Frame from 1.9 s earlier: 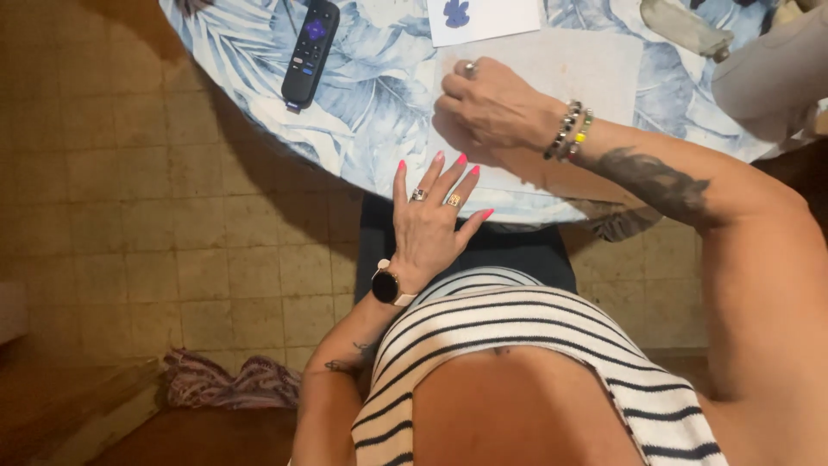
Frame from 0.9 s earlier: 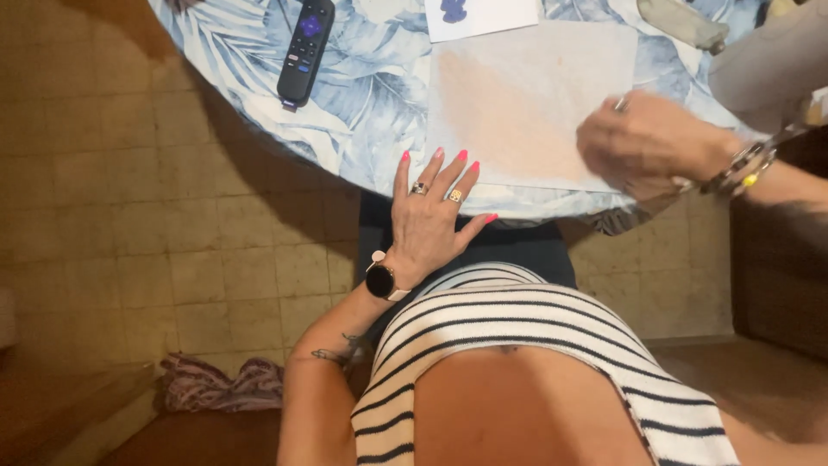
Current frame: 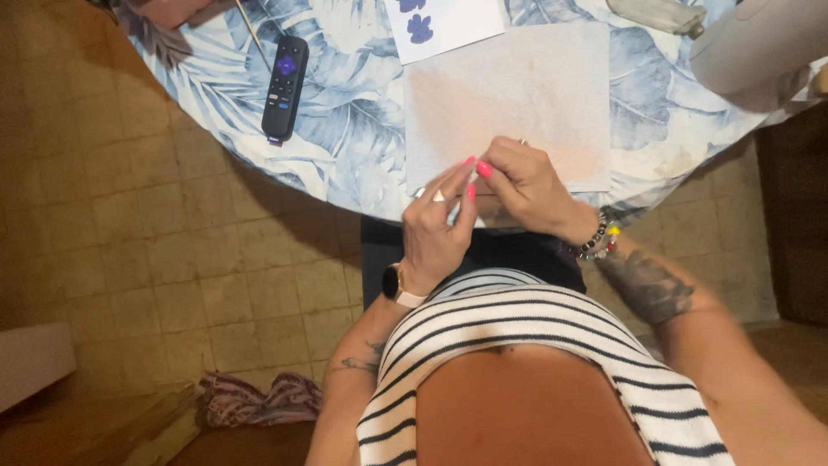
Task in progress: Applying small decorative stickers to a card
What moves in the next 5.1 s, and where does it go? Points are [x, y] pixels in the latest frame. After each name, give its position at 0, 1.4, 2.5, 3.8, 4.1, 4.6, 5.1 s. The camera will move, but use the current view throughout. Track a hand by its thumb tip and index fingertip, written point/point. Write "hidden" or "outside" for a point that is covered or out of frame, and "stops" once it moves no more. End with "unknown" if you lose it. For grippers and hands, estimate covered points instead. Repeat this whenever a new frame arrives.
small blue petal-shaped piece: [475, 173] [488, 172] [489, 174] [490, 150] [468, 104] [433, 32] outside
left hand: [472, 190]/[474, 161] [480, 178]/[489, 156] [484, 184]/[489, 163] [485, 180]/[485, 144] [430, 63]/[453, 53] outside outside
right hand: [480, 167]/[487, 181] [497, 162]/[497, 187] [495, 170]/[486, 190] [488, 149]/[490, 158] [454, 39]/[464, 33] outside outside

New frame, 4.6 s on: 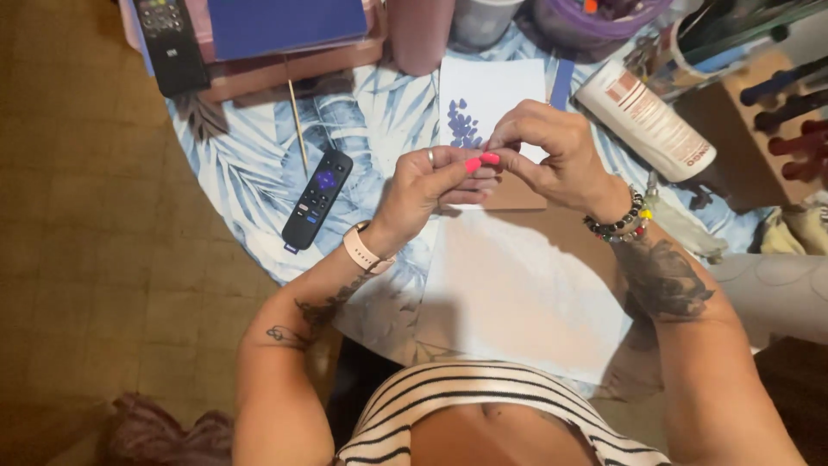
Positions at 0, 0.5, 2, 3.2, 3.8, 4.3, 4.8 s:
small blue petal-shaped piece: [498, 235] [480, 156] hidden hidden hidden hidden hidden
left hand: [476, 163]/[486, 155] [467, 158]/[477, 154] [437, 147]/[443, 132] [440, 151]/[445, 135] [441, 149]/[443, 139] [440, 151]/[442, 140] [419, 134]/[408, 79]
right hand: [486, 151]/[491, 150] [480, 156]/[485, 142] [481, 167]/[485, 157] [488, 163]/[483, 160] [489, 166]/[485, 164] [487, 166]/[484, 166] [521, 122]/[525, 119]

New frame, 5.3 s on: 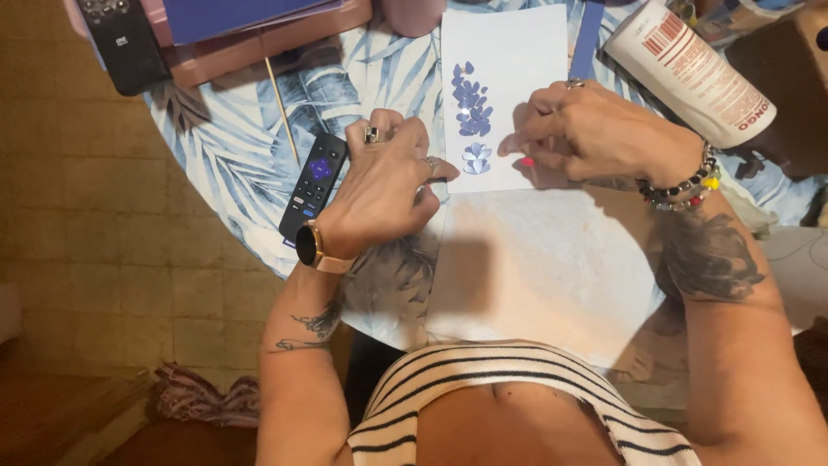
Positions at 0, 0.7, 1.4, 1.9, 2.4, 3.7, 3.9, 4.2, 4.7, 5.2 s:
small blue petal-shaped piece: hidden hidden hidden hidden hidden [483, 127] [485, 127] [483, 128] [483, 133] [506, 150]
left hand: [420, 191]/[452, 179] [415, 181]/[451, 161] [416, 181]/[452, 159] [412, 177]/[446, 156] [412, 185]/[452, 174] [451, 148]/[449, 140] [452, 145]/[450, 136] [448, 142]/[444, 140] [448, 144]/[444, 131] [453, 144]/[462, 126]
right hand: [534, 156]/[499, 148] [528, 161]/[500, 150] [521, 170]/[496, 154] [513, 174]/[494, 149] [517, 173]/[494, 157] [500, 142]/[491, 125] [501, 143]/[493, 126] [496, 144]/[493, 129] [493, 144]/[492, 128] [524, 148]/[514, 143]

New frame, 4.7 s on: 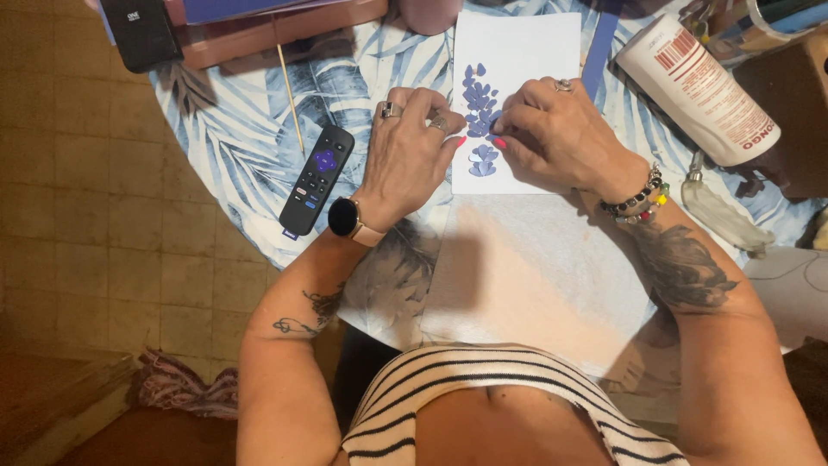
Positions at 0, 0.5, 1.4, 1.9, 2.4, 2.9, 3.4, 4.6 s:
small blue petal-shaped piece: [493, 132] [516, 150] [535, 291] [546, 376] [536, 361] [530, 388] hidden hidden
left hand: [457, 141]/[454, 128] [464, 140]/[475, 121] [552, 441]/[526, 435] [562, 419]/[545, 371] [535, 377]/[547, 358] [532, 407]/[547, 394] [519, 442]/[530, 387] [514, 437]/[528, 383]
right hand: [502, 144]/[502, 128] [535, 149]/[524, 143] [562, 398]/[535, 391] [557, 353]/[537, 369] [543, 346]/[529, 368] [537, 374]/[520, 376] [564, 359]/[571, 362] [533, 339]/[542, 333]

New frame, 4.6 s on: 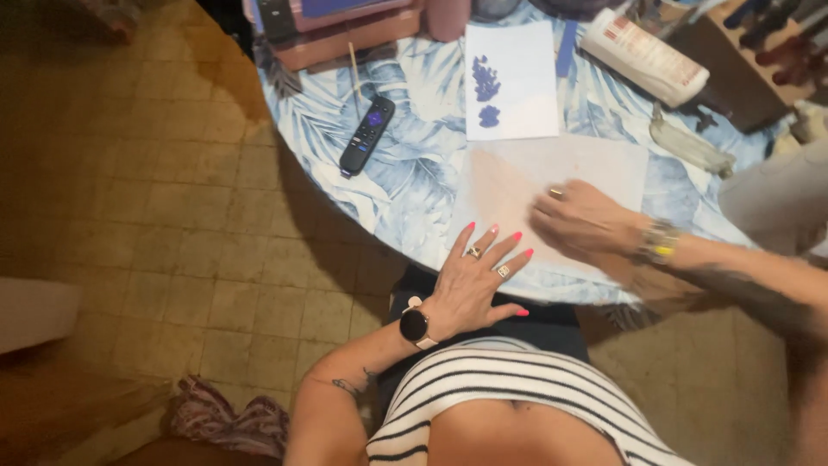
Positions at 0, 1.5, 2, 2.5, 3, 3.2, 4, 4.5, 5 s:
small blue petal-shaped piece: hidden hidden hidden hidden hidden [575, 223] [540, 236] hidden hidden
left hand: [525, 314]/[531, 254] [540, 289]/[536, 251] [531, 309]/[532, 260] [528, 313]/[531, 258] [543, 307]/[532, 257] [544, 250]/[548, 217] [529, 247]/[536, 228] [543, 249]/[545, 229] [526, 299]/[522, 244]
right hand: [533, 227]/[541, 223] [587, 253]/[599, 247] [487, 168]/[504, 178] [502, 191]/[512, 201] [645, 244]/[648, 241] [579, 222]/[575, 230] [542, 225]/[540, 243] [544, 230]/[545, 241] [502, 198]/[511, 197]

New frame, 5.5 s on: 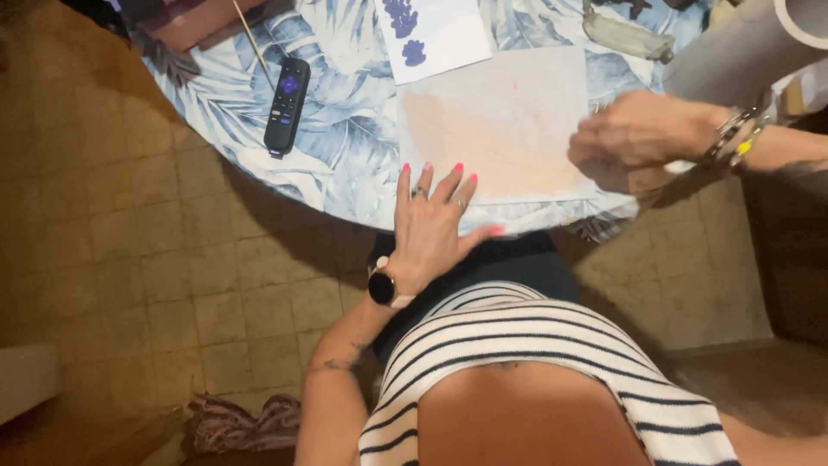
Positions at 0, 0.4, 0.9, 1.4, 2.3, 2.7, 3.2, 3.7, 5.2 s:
small blue petal-shaped piece: hidden [503, 156] [493, 160] hidden hidden [459, 144] [459, 149] hidden [489, 163]
left hand: [499, 232]/[474, 181] [496, 172]/[505, 137] [492, 173]/[496, 147] [495, 200]/[490, 164] [490, 255]/[477, 184] [465, 160]/[455, 115] [457, 162]/[459, 138] [479, 222]/[466, 181] [485, 176]/[484, 161]
right hand: [601, 144]/[601, 150] [506, 152]/[504, 166] [494, 150]/[502, 171] [505, 161]/[523, 170] [562, 179]/[558, 172] [459, 143]/[467, 154] [462, 141]/[470, 163] [558, 170]/[571, 167] [494, 156]/[496, 173]

